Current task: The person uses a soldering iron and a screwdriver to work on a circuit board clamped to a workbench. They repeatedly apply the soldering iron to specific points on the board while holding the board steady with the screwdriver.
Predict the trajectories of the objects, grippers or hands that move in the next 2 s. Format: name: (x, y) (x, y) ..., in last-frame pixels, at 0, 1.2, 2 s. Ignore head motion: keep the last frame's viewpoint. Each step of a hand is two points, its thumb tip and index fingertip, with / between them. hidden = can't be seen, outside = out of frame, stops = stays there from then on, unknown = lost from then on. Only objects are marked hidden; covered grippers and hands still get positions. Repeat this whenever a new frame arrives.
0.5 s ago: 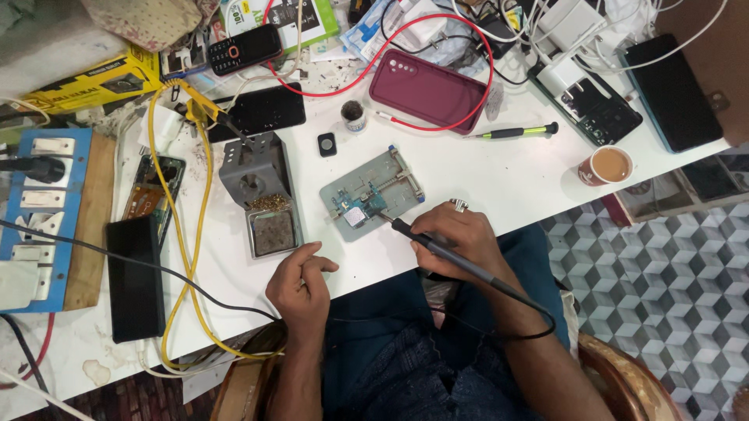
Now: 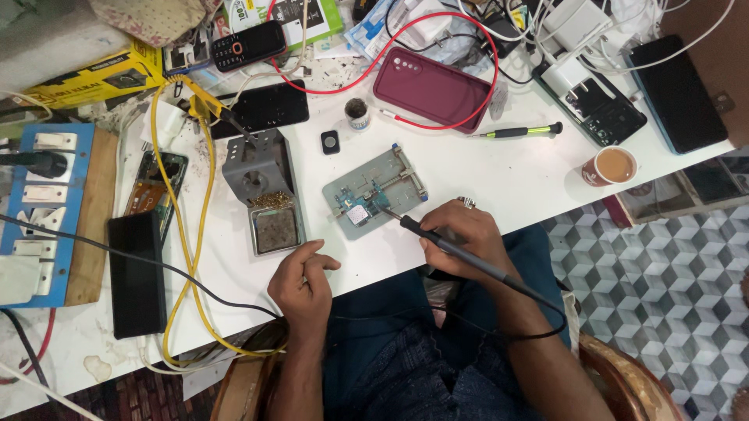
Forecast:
grey and black soldering iron: (456, 250) (457, 254) (459, 231)
right hand: (425, 244)/(427, 228) (424, 247)/(426, 234) (432, 222)/(437, 205)

